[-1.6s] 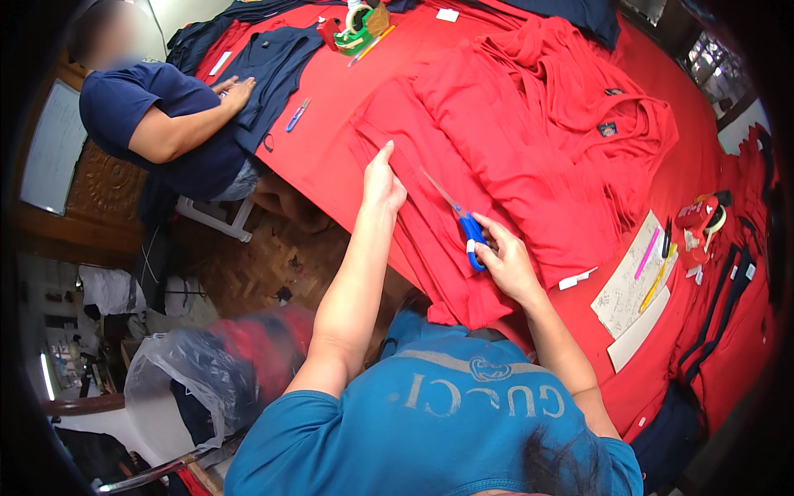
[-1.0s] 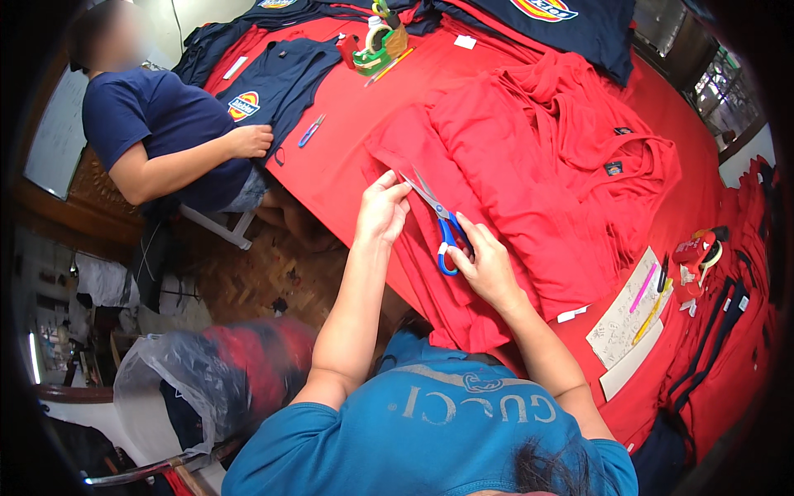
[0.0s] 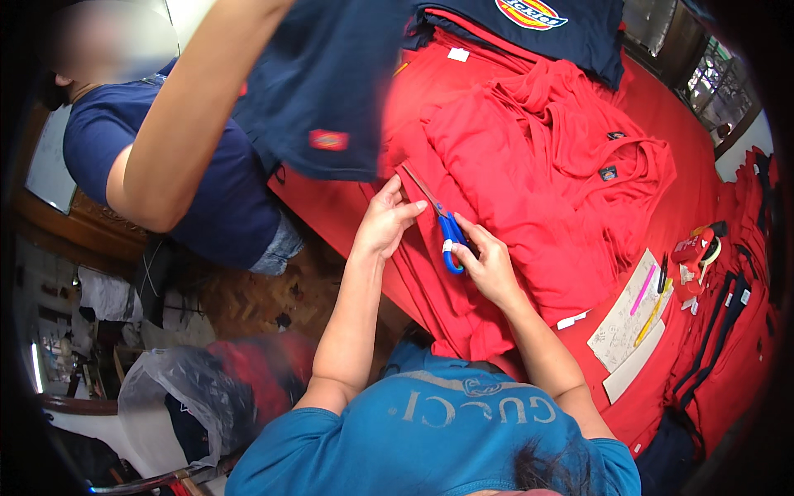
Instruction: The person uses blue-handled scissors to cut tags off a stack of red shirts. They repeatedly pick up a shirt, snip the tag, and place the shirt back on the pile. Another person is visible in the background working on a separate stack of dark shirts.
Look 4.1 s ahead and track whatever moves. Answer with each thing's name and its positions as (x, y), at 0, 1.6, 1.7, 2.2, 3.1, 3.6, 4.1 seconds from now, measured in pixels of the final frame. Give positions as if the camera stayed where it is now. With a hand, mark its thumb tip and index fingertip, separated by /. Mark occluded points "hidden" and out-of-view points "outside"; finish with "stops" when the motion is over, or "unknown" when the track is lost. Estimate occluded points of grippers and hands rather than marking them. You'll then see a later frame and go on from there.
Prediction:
blue-handled scissors: (442, 215) (435, 203) (434, 199) (432, 194) (433, 191) (483, 203) (624, 386)
red shirt: (444, 248) (440, 250) (439, 248) (440, 246) (441, 248) (447, 238) (457, 261)
left hand: (425, 202)/(419, 172) (398, 176)/(399, 164) (401, 176)/(403, 163) (399, 170)/(398, 160) (412, 178)/(408, 153) (387, 166)/(383, 158) (407, 187)/(404, 175)
right hand: (455, 247)/(459, 219) (450, 226)/(450, 199) (449, 222)/(448, 194) (447, 217)/(446, 188) (447, 215)/(448, 188) (501, 232)/(495, 207) (619, 393)/(628, 391)

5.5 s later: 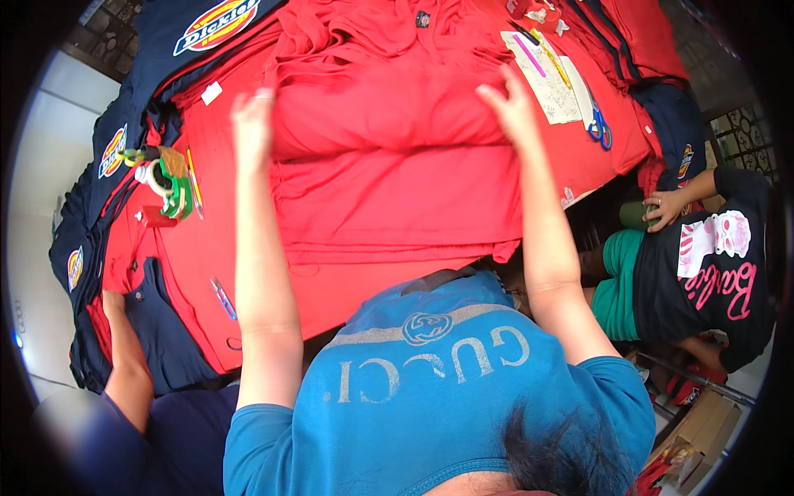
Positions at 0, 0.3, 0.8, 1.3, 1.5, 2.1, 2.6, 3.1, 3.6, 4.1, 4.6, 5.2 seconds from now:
red shirt: (395, 198) (395, 198) (395, 198) (395, 198) (382, 193) (374, 196) (374, 198) (358, 196) (381, 115) (390, 109) stops
left hand: (275, 100)/(270, 90) (280, 90)/(269, 80) (296, 176)/(264, 158) (275, 141)/(254, 147) (272, 163)/(253, 173) (253, 186)/(248, 193) (244, 214)/(238, 208) (229, 212)/(225, 186) (296, 104)/(270, 90) (281, 108)/(253, 101) (276, 111)/(255, 99) (281, 188)/(269, 177)
right hand: (485, 91)/(500, 70) (489, 83)/(497, 78) (491, 157)/(504, 127) (470, 237)/(474, 205) (519, 269)/(519, 246) (516, 246)/(512, 240) (523, 239)/(516, 236) (529, 199)/(521, 192) (467, 112)/(481, 87) (482, 116)/(489, 93) (496, 173)/(503, 144) (476, 254)/(477, 234)

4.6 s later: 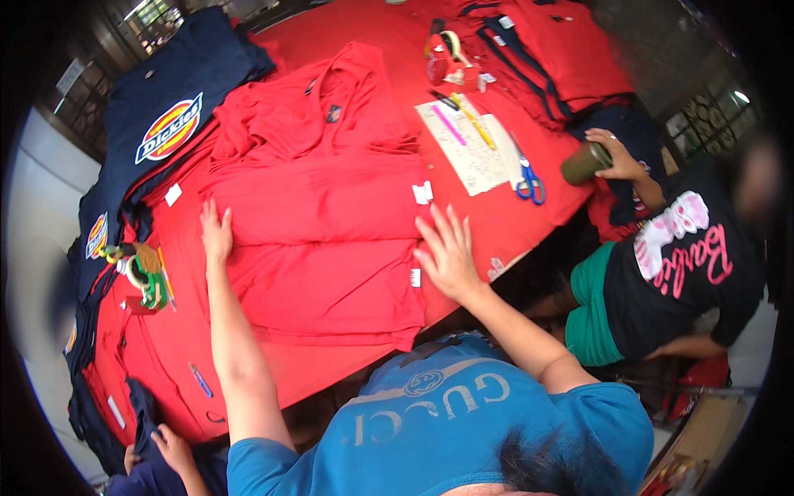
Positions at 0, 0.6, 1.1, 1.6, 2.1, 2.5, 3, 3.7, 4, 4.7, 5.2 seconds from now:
blue-handled scissors: (526, 171) (526, 171) (526, 171) (526, 171) (525, 164) (531, 174) (424, 318) (428, 301) (407, 305) (407, 295) (399, 293)
red shirt: (325, 291) (325, 291) (325, 291) (319, 289) (334, 278) (330, 286) (323, 274) (322, 277) (317, 275) (320, 268) (318, 266)
left hand: (230, 211)/(212, 199) (240, 281)/(229, 272) (351, 333)/(348, 310) (369, 323)/(366, 317) (300, 285)/(299, 270) (358, 296)/(356, 290) (371, 296)/(370, 285) (365, 288)/(372, 277) (357, 285)/(360, 269) (369, 285)/(361, 266) (367, 288)/(355, 266)
right hand: (421, 251)/(424, 222) (411, 330)/(409, 312) (425, 317)/(424, 299) (435, 312)/(437, 305) (528, 166)/(530, 158) (527, 183)/(531, 174) (448, 337)/(437, 304) (442, 322)/(434, 289) (432, 324)/(422, 292) (434, 311)/(415, 287) (428, 307)/(409, 284)

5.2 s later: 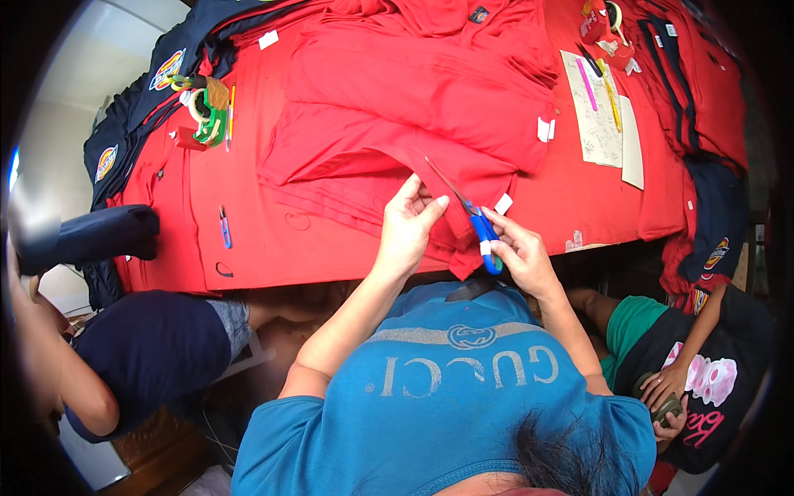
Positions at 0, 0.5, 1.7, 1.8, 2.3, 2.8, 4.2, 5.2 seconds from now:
blue-handled scissors: (475, 217) (465, 211) (442, 202) (439, 201) (433, 201) (434, 200) (399, 196) (393, 146)
red shirt: (403, 151) (396, 151) (385, 147) (383, 148) (381, 149) (379, 149) (368, 149) (369, 147)
left hand: (447, 197)/(442, 169) (437, 197)/(432, 172) (404, 195)/(393, 169) (403, 194)/(392, 168) (390, 184)/(387, 174) (394, 186)/(388, 179) (366, 178)/(362, 174) (363, 176)/(361, 175)
right hand: (494, 246)/(486, 213) (490, 244)/(481, 209) (471, 237)/(459, 198) (472, 238)/(459, 198) (468, 240)/(457, 198) (470, 234)/(457, 197) (446, 226)/(432, 188) (426, 184)/(421, 145)

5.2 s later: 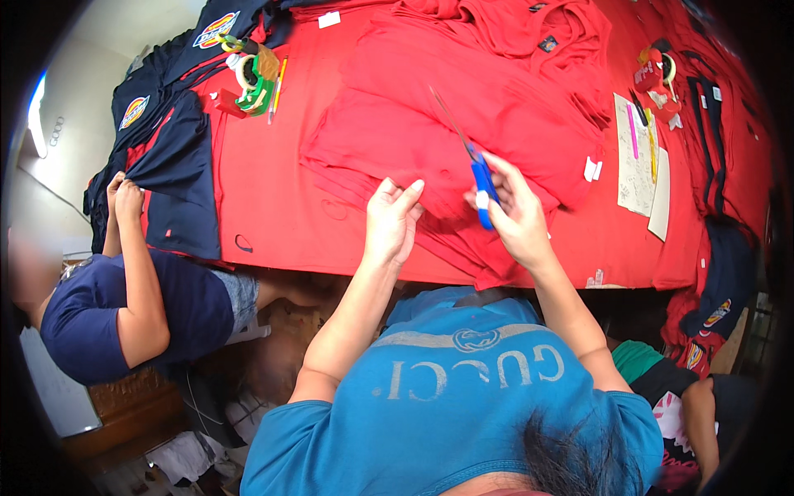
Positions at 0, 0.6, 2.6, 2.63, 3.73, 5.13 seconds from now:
blue-handled scissors: (476, 162) (446, 136) (467, 204) (467, 202) (431, 169) (369, 148)
red shirt: (428, 151) (419, 154) (419, 155) (418, 155) (416, 166) (414, 149)
left hand: (417, 179)/(414, 178) (427, 183)/(412, 190) (420, 172)/(418, 165) (421, 173)/(419, 165) (334, 152)/(334, 165) (334, 138)/(325, 125)
right hand: (478, 200)/(480, 161) (448, 168)/(455, 135) (482, 242)/(485, 198) (482, 241)/(485, 197) (448, 195)/(436, 161) (387, 170)/(380, 138)

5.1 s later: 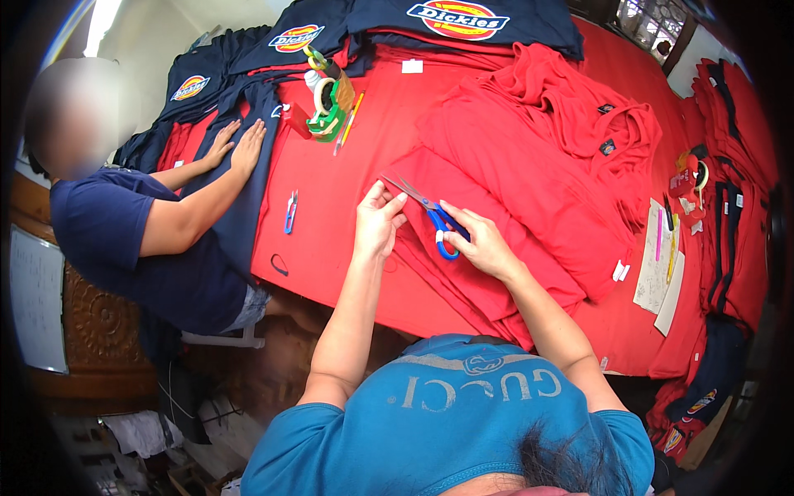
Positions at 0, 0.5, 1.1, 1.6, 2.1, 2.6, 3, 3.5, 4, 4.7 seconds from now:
blue-handled scissors: (431, 211) (436, 213) (437, 208) (435, 209) (597, 204) (659, 259) (650, 251) stops
red shirt: (474, 223) (476, 223) (476, 223) (480, 222) (470, 248) (474, 252) (475, 255) (482, 243) (490, 244) (492, 248)
left hand: (404, 193)/(396, 177) (384, 177)/(384, 171) (398, 186)/(397, 182) (401, 185)/(399, 184) (392, 194)/(364, 186) (390, 189)/(405, 189) (419, 220)/(417, 221) (447, 255)/(431, 256) (451, 245)/(446, 248) (442, 238)/(451, 240)
right hand: (446, 238)/(445, 205) (455, 234)/(446, 207) (449, 232)/(448, 197) (447, 230)/(443, 203) (599, 229)/(596, 204) (656, 268)/(659, 263) (678, 233)/(674, 232) (697, 199)/(696, 201) (697, 216)/(704, 212) (493, 316)/(510, 309)

